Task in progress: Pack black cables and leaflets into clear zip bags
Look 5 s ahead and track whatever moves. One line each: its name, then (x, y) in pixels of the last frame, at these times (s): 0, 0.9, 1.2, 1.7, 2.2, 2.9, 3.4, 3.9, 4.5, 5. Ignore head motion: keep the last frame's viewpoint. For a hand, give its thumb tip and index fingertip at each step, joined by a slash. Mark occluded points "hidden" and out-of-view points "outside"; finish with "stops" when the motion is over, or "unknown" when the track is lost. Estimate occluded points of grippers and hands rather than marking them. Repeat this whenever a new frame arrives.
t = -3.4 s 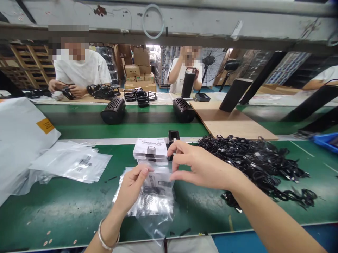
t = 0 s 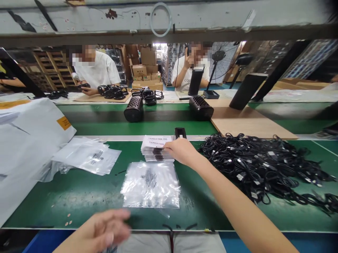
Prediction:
white product leaflet: (157, 145) (200, 186) (200, 186) (197, 183) (192, 198) (190, 203) (189, 203) (158, 187) (152, 179) (152, 181)
coiled black cable: hidden hidden hidden hidden hidden hidden hidden hidden (218, 171) (199, 177)
right hand: (166, 152)/(164, 153) (210, 184)/(206, 181) (210, 184)/(205, 181) (207, 181)/(202, 178) (200, 199)/(201, 205) (200, 201)/(197, 206) (194, 196)/(191, 201) (167, 190)/(174, 195) (229, 176)/(221, 178) (201, 178)/(208, 181)

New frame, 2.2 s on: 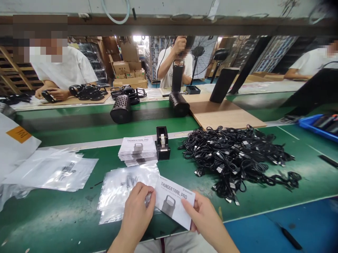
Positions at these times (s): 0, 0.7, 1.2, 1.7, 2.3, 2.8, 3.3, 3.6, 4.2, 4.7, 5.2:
clear zip bag: (130, 190) (131, 190) (130, 192) (133, 195) (132, 187) (133, 188) (133, 189) (132, 190) (134, 183) (152, 210) (147, 189)
white product leaflet: (174, 201) (172, 207) (171, 207) (136, 197) (131, 189) (131, 190) (131, 192) (132, 192) (130, 185) (151, 215) (148, 192)
coiled black cable: hidden hidden hidden hidden (199, 168) (181, 177) (163, 196) (146, 196) (131, 199) (142, 216) (144, 202)
left hand: (153, 191)/(155, 194) (152, 196)/(153, 199) (152, 201)/(154, 205) (144, 200)/(146, 201) (152, 188)/(150, 193) (153, 190)/(152, 195) (151, 189)/(149, 193) (150, 190)/(150, 193) (120, 173)/(125, 169) (140, 189)/(143, 192) (141, 177)/(142, 172)
right hand: (181, 201)/(183, 207) (182, 204)/(179, 208) (175, 199)/(174, 204) (146, 199)/(155, 202) (209, 172)/(203, 174) (183, 178)/(190, 179) (170, 194)/(166, 198) (155, 184)/(153, 185) (131, 189)/(138, 189) (154, 198)/(160, 196) (159, 171)/(159, 174)

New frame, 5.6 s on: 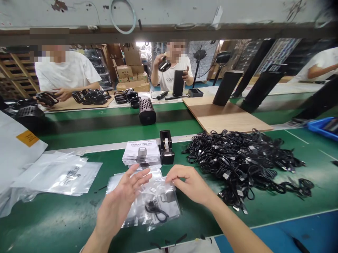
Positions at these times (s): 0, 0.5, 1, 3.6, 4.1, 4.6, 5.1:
clear zip bag: (157, 202) (152, 194) (146, 189) hidden hidden hidden hidden
white product leaflet: (158, 198) (154, 190) (147, 182) hidden hidden hidden hidden
coiled black cable: (156, 211) (153, 205) (148, 199) hidden hidden hidden hidden
black tape dispenser: (166, 147) (166, 147) (166, 147) (166, 147) (166, 147) (171, 151) (172, 151)
left hand: (131, 179)/(142, 168) (150, 187)/(150, 189) (143, 181)/(144, 181) unknown
right hand: (173, 178)/(165, 185) (167, 149)/(170, 155) (171, 167)/(172, 173) (189, 145)/(193, 143) (167, 159)/(171, 142) (178, 163)/(177, 144) (145, 160)/(140, 149)

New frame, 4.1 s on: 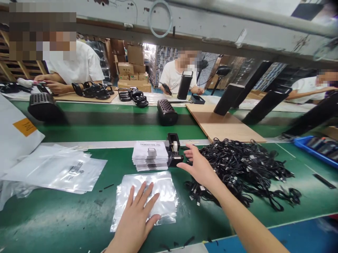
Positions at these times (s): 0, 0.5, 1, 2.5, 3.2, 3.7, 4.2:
clear zip bag: (146, 197) (146, 197) (146, 197) (146, 197) (157, 188) (160, 190) (160, 190)
white product leaflet: (151, 150) (151, 150) (151, 150) (140, 173) (191, 188) (190, 194) (183, 211)
left hand: (156, 212)/(160, 194) (158, 213)/(162, 197) (159, 219)/(160, 199) (126, 194)/(139, 179) (157, 194)/(155, 195) (161, 195)/(161, 203) (164, 201)/(165, 202)
right hand: (178, 161)/(183, 144) (188, 166)/(189, 147) (156, 161)/(150, 149) (147, 181)/(144, 184) (203, 190)/(199, 189) (203, 197)/(197, 193) (194, 211)/(188, 209)

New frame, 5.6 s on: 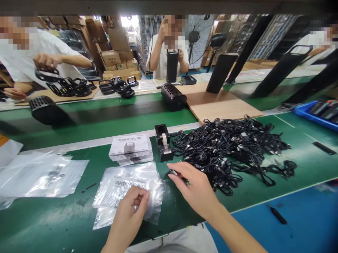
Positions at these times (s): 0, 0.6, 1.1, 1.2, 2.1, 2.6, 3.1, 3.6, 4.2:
clear zip bag: (128, 187) (129, 188) (128, 193) (126, 195) (131, 198) (139, 198) (147, 202) (139, 192) (136, 188)
white product leaflet: (128, 191) (129, 192) (127, 197) (126, 196) (137, 197) (144, 195) (150, 196) (143, 184) (137, 180)
coiled black cable: (178, 176) (158, 200) (132, 199) (130, 203) (127, 208) (137, 208) (146, 211) (139, 199) (143, 197)
left hand: (148, 194)/(149, 200) (143, 195)/(143, 198) (145, 201)/(147, 205) (139, 197)/(139, 201) (129, 184)/(127, 188) (127, 184)/(127, 182) (141, 184)/(138, 184) (132, 178)/(124, 170) (135, 182)/(123, 173)
right hand: (172, 176)/(163, 169) (172, 198)/(163, 197) (151, 200)/(140, 202) (145, 204)/(133, 204) (151, 201)/(146, 159) (153, 172)/(146, 176) (167, 151)/(164, 150) (164, 161)/(165, 167) (141, 177)/(151, 188)

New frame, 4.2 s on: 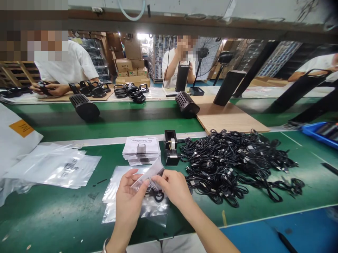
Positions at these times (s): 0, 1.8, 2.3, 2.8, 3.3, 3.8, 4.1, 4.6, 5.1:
clear zip bag: (149, 184) (131, 199) hidden hidden hidden hidden hidden hidden hidden
white product leaflet: (149, 178) (132, 190) hidden hidden hidden hidden hidden hidden hidden
coiled black cable: (155, 194) (133, 213) hidden hidden hidden hidden hidden hidden hidden
white product leaflet: (141, 146) (141, 146) (141, 146) (140, 149) (132, 182) (186, 184) (189, 187) (186, 190) (178, 206)
clear zip bag: hidden hidden (136, 191) (136, 191) (136, 191) (136, 191) (141, 184) (144, 185) (142, 187)
left hand: (149, 179)/(137, 170) (120, 199)/(119, 182) unknown
right hand: (152, 176)/(161, 187) (148, 194)/(149, 197) (145, 150)/(142, 146) (149, 155)/(144, 151) (141, 191)/(138, 176) (200, 188)/(195, 188) (202, 190)/(198, 192) (198, 197)/(194, 196) (193, 208)/(198, 223)

